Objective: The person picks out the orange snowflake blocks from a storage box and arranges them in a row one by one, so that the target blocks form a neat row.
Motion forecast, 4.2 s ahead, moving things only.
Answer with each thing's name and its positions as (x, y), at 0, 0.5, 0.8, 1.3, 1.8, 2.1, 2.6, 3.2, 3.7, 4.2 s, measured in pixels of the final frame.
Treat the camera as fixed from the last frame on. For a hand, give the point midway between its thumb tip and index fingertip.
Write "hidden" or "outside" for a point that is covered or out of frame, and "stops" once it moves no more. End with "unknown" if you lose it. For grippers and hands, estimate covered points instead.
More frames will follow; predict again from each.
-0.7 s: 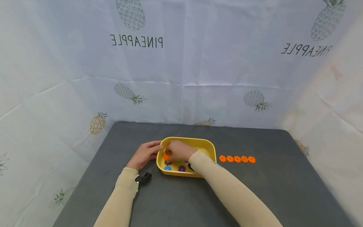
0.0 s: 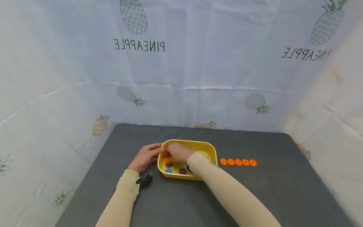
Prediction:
orange snowflake block: (167, 160) (170, 154) (170, 149) (187, 146) (228, 148) (250, 153) (259, 157) (261, 159) stops
right hand: (165, 163) (166, 157) (167, 151) (186, 147) (227, 148) (249, 154) (259, 159) (261, 161) stops

